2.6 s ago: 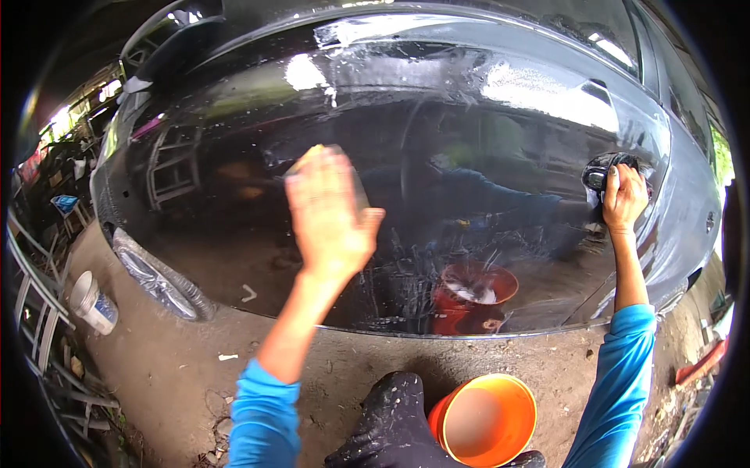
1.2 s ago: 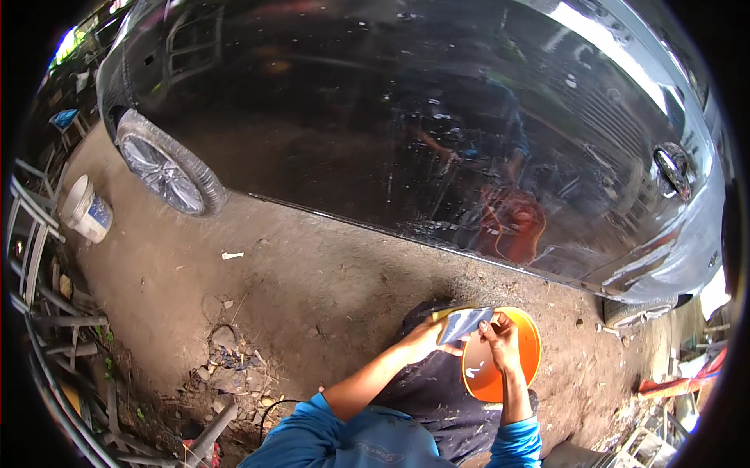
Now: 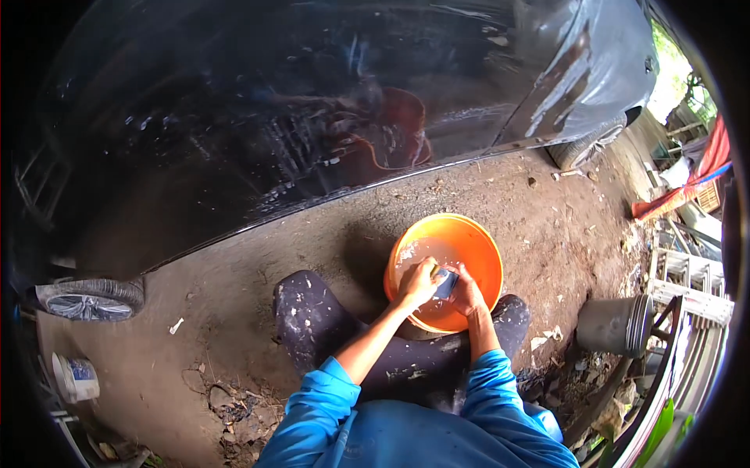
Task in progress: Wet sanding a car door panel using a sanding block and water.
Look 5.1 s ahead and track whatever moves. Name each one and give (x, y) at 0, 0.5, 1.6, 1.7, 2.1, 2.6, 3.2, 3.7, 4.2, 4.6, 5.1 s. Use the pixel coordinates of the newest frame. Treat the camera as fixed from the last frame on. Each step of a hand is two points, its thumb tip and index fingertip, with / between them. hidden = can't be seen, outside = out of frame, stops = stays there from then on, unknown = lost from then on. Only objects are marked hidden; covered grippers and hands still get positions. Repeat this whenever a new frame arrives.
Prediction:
sanding block wrapped in dark sandpaper: (444, 283) (421, 283) hidden hidden hidden hidden hidden hidden hidden hidden hidden
left hand: (439, 275)/(433, 267) (361, 260)/(359, 250) (59, 192)/(52, 221) (89, 223)/(86, 244) (177, 252)/(180, 264) (54, 149)/(30, 179) (157, 267)/(164, 277) (84, 175)/(64, 207) (132, 213)/(118, 232) (58, 113)/(32, 156) (166, 189)/(151, 217)
right hand: (461, 263)/(443, 267) (438, 254)/(436, 259) (367, 72)/(363, 73) (421, 148)/(422, 157) (424, 178)/(411, 179) (89, 51)/(100, 50) (440, 211)/(430, 212) (457, 237)/(444, 236) (351, 27)/(317, 34) (452, 246)/(446, 250) (462, 253)/(452, 259)

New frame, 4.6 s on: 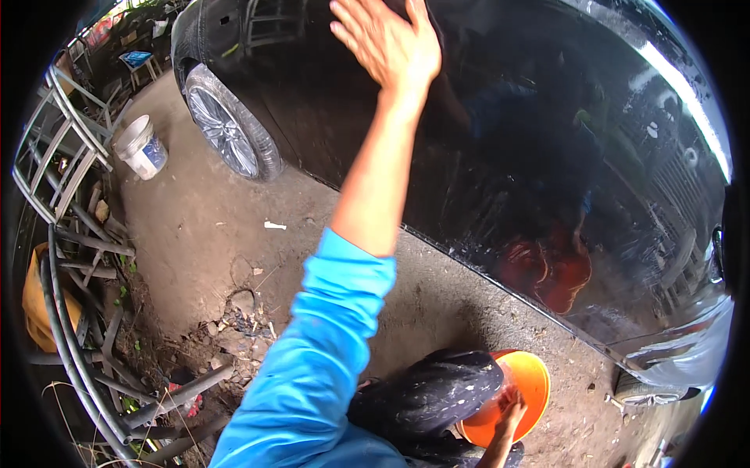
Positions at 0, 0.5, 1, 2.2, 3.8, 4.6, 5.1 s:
sanding block wrapped in dark sandpaper: hidden hidden hidden hidden hidden (493, 384) (498, 356)
left hand: outside (424, 162)/(383, 160) (553, 163)/(563, 105) (435, 266)/(461, 267) (508, 372)/(515, 364) (498, 383)/(512, 359) (495, 356)/(497, 350)
right hand: (520, 389)/(513, 387) (512, 396)/(501, 393) (562, 343)/(549, 328) (493, 391)/(478, 382) (475, 390)/(460, 391) (499, 381)/(499, 375) (534, 359)/(539, 355)

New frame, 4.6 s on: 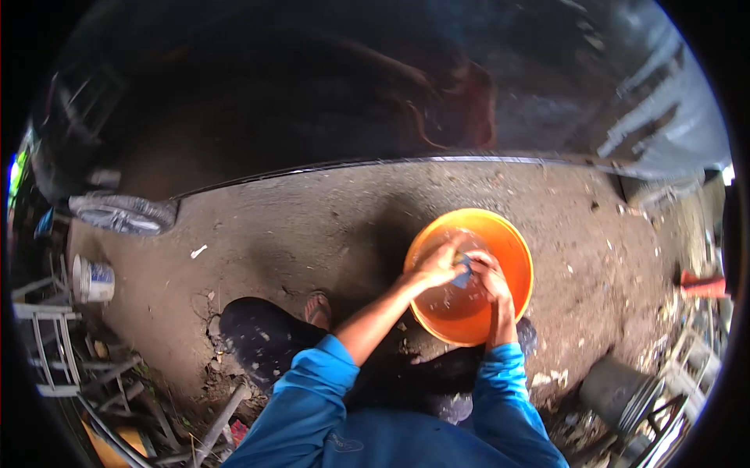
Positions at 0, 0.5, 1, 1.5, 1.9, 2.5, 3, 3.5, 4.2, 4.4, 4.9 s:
sanding block wrapped in dark sandpaper: (463, 270) (434, 241) (359, 228) (211, 204) (245, 155) (205, 163) (169, 187) (177, 185) (230, 166) (189, 171) (166, 190)
orange plastic bucket: (468, 278) (463, 280) (428, 283) (366, 282) (377, 282) (387, 273) (387, 275) (382, 273) (388, 278) (382, 274) (374, 275)
left hand: (464, 268)/(466, 234) (431, 243)/(430, 236) (358, 232)/(353, 227) (217, 204)/(211, 204) (259, 138)/(233, 157) (212, 153)/(201, 167) (168, 180)/(169, 190) (179, 177)/(178, 187) (230, 152)/(215, 169) (193, 160)/(187, 176) (171, 178)/(171, 190)
right hand: (471, 263)/(467, 256) (495, 220)/(501, 213) (443, 219)/(452, 206) (378, 241)/(376, 225) (396, 236)/(392, 220) (411, 232)/(402, 214) (411, 236)/(403, 217) (408, 233)/(399, 215) (411, 234)/(401, 216) (410, 234)/(401, 214) (403, 234)/(393, 216)

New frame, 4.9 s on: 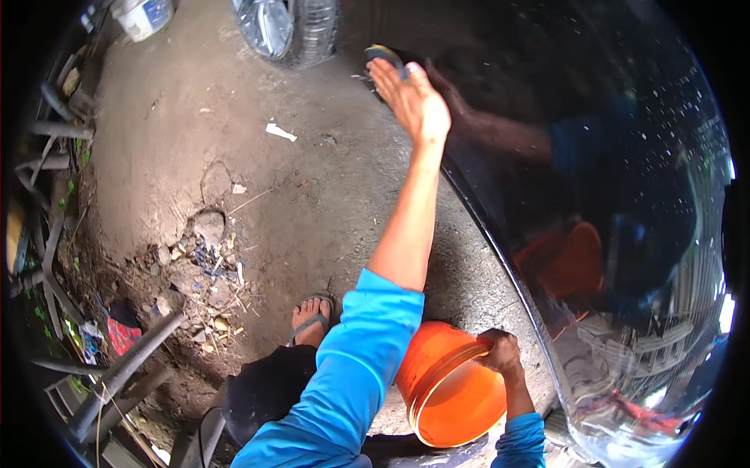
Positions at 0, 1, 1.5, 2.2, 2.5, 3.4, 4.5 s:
sanding block wrapped in dark sandpaper: (388, 63) (466, 140) (503, 186) (405, 92) (424, 93) (393, 59) (527, 236)
left hand: (424, 72)/(384, 66) (498, 156)/(449, 132) (533, 208)/(489, 173) (442, 108)/(401, 89) (460, 110)/(412, 93) (415, 57)/(377, 56) (550, 258)/(510, 213)

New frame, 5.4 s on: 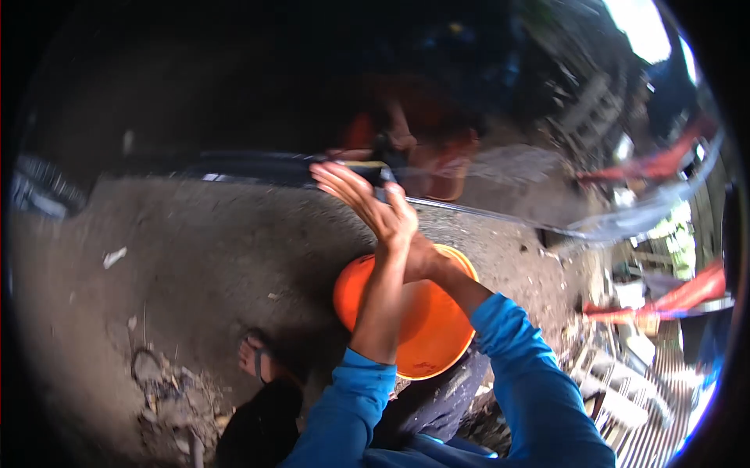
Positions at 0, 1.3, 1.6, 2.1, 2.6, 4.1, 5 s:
sanding block wrapped in dark sandpaper: (363, 172) (224, 150) (425, 172) (419, 195) (328, 149) (97, 156) (149, 134)
left hand: (397, 180)/(326, 162) (305, 137)/(242, 148) (403, 171)/(337, 168) (432, 217)/(375, 205) (347, 138)/(281, 137) (100, 142)/(88, 153) (166, 115)/(134, 135)
right hand: (383, 286)/(384, 264) (403, 271)/(399, 254) (398, 261)/(390, 235) (431, 223)/(409, 200) (403, 268)/(400, 249) stops

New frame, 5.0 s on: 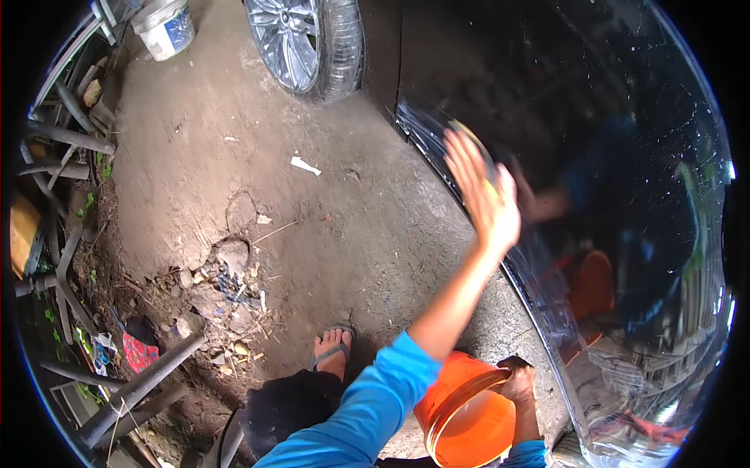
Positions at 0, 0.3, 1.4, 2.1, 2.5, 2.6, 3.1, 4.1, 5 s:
sanding block wrapped in dark sandpaper: (476, 154) (438, 122) (514, 297) (539, 355) (526, 339) (527, 343) (533, 354) (564, 389) (563, 318)
left hand: (506, 166)/(457, 135) (468, 128)/(419, 105) (506, 295)/(534, 301) (534, 345)/(555, 352) (514, 327)/(542, 335) (513, 333)/(540, 337) (518, 351)/(548, 352) (549, 386)/(578, 388) (545, 322)/(579, 322)
right hand: (487, 382)/(501, 367) (480, 402)/(482, 401) (512, 415)/(515, 412) (507, 422)/(504, 421) (508, 418)/(507, 415) (508, 420)/(508, 416) (507, 419)/(507, 416) (508, 413)/(508, 406) (505, 414)/(504, 409)

